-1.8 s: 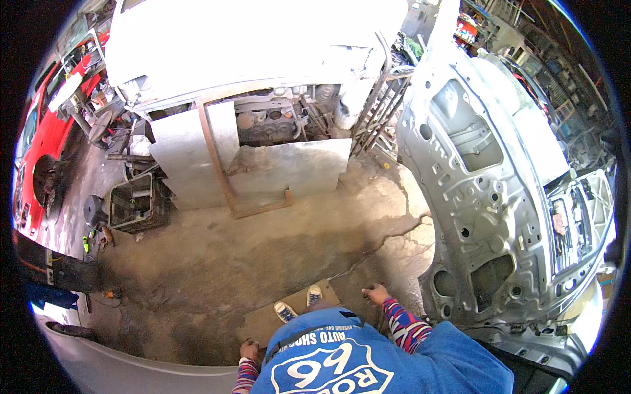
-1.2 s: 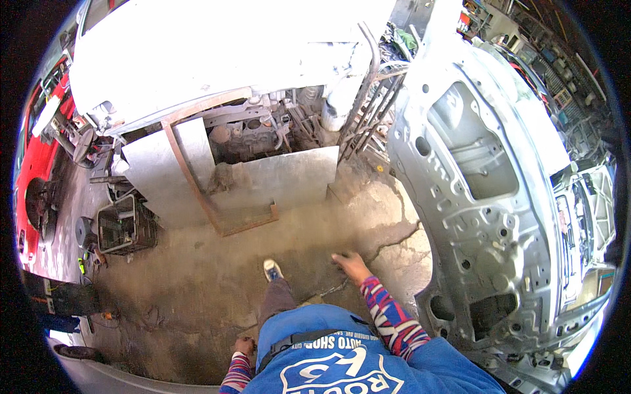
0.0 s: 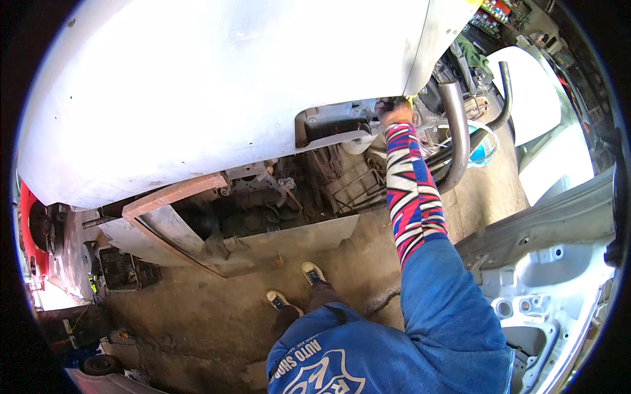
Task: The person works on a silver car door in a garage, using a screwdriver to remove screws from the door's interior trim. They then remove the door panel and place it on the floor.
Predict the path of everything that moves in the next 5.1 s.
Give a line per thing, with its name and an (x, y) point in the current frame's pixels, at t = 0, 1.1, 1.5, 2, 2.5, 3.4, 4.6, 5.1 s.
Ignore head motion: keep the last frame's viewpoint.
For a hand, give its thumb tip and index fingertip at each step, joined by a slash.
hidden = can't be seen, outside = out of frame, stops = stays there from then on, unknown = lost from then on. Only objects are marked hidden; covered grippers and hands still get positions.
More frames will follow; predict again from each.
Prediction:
thin yellow wire: (408, 100) (425, 101) (323, 232) (269, 269) (269, 282) (209, 339) outside outside
left hand: (266, 360)/(266, 363) (245, 351)/(245, 353) (238, 314)/(240, 318) (274, 279)/(276, 272) (250, 306)/(245, 306) (223, 392)/(216, 378) outside outside
right hand: (398, 92)/(393, 88) (450, 110)/(443, 109) (361, 202)/(356, 212) (291, 247)/(292, 258) (257, 228)/(272, 240) (186, 258)/(194, 263) outside outside

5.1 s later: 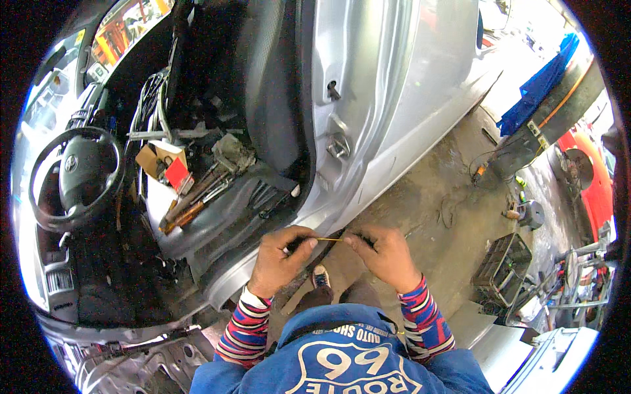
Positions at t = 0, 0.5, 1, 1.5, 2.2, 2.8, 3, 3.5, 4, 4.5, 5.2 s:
thin yellow wire: (328, 239) (328, 97) (333, 97) (331, 96) (329, 115) (335, 112) (333, 99) (338, 108) (338, 117) (341, 104) (329, 113)
left hand: (311, 244)/(313, 240) (317, 102)/(315, 97) (322, 103)/(313, 97) (326, 105)/(323, 92) (324, 127)/(320, 110) (336, 114)/(329, 108) (334, 109)/(329, 106) (336, 120)/(335, 114) (349, 138)/(347, 132) (331, 103)/(334, 99) (330, 107)/(330, 109)
right hand: (351, 240)/(356, 236) (340, 100)/(345, 80) (340, 100)/(339, 88) (339, 101)/(344, 90) (343, 96)/(346, 94) (339, 94)/(342, 93) (342, 93)/(345, 89) (341, 98)/(342, 94) (344, 101)/(344, 98) (343, 114)/(340, 103) (342, 101)/(341, 95)

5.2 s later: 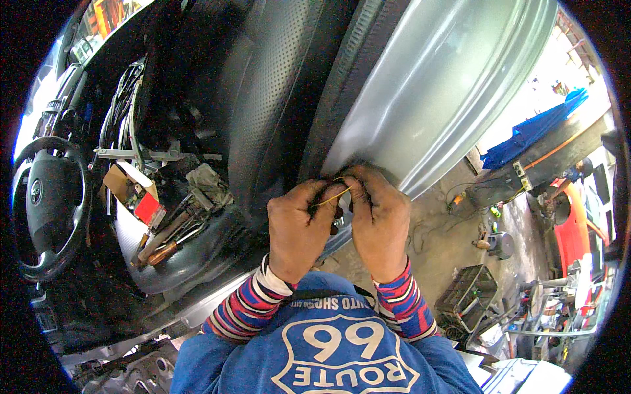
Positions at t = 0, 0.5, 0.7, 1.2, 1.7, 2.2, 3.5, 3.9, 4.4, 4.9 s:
thin yellow wire: (333, 197) (333, 185) (339, 180) (347, 171) (343, 175) (344, 175) (325, 168) (338, 184) (340, 170) (351, 175)
left hand: (337, 192)/(334, 190) (334, 197)/(327, 191) (327, 186)/(325, 175) (339, 176)/(336, 166) (334, 185)/(330, 170) (336, 189)/(337, 175) (332, 192)/(337, 177) (327, 202)/(322, 184) (330, 214)/(326, 201) (323, 197)/(320, 182)

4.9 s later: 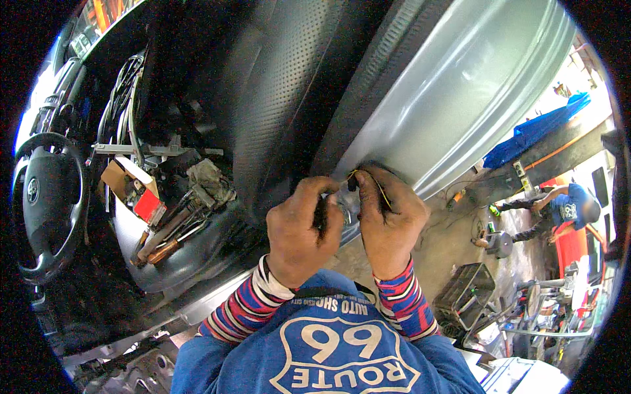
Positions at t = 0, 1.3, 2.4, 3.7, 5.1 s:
thin yellow wire: (363, 175) (349, 180) (337, 185) (346, 192) (341, 183)
left hand: (334, 197)/(331, 182) (316, 210)/(315, 204) (309, 206)/(312, 194) (337, 206)/(340, 202) (325, 197)/(325, 191)
right hand: (365, 179)/(367, 170) (378, 182)/(379, 179) (332, 201)/(335, 192) (330, 224)/(332, 210) (369, 183)/(374, 173)

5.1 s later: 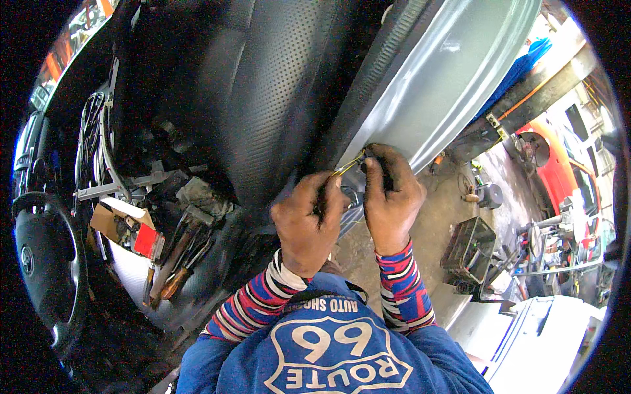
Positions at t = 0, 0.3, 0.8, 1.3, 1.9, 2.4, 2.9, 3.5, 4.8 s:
thin yellow wire: (347, 165) (346, 164) (351, 170) (352, 169) (350, 170) (352, 175) (346, 184) (345, 176) (343, 176)
small black electrical connector: (366, 160) (366, 155) (364, 154) (364, 152) (364, 152) (363, 157) (359, 170) (353, 167) (346, 163)
left hand: (335, 182)/(334, 177) (333, 180)/(332, 176) (343, 188)/(339, 187) (344, 186)/(341, 186) (342, 190)/(340, 183) (343, 195)/(339, 186) (338, 200)/(337, 190) (326, 197)/(325, 191) (336, 188)/(328, 187)
right hand: (372, 160)/(375, 150) (372, 160)/(376, 148) (369, 157)/(373, 152) (366, 159)/(371, 153) (368, 152)/(374, 151) (366, 161)/(374, 153) (357, 176)/(363, 163) (351, 174)/(352, 170) (344, 175)/(332, 174)

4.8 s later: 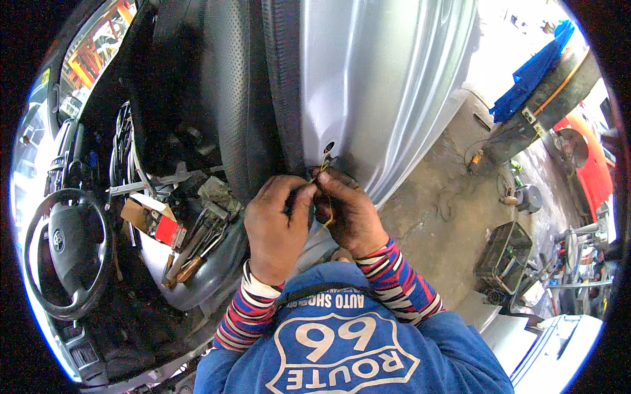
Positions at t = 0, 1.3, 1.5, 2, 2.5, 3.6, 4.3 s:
thin yellow wire: (321, 175) (323, 168) (328, 161) (326, 161) (328, 170) (335, 165) (324, 163)
left hand: (309, 188)/(303, 186) (316, 187)/(314, 181) (320, 176)/(321, 167) (323, 171)/(318, 165) (310, 181)/(308, 176) (320, 173)/(334, 176) (318, 173)/(326, 172)
right hand: (324, 175)/(315, 174) (330, 176)/(319, 174) (330, 175)/(320, 172) (330, 175)/(319, 170) (332, 169)/(330, 180) (338, 169)/(338, 177) (335, 175)/(325, 181)

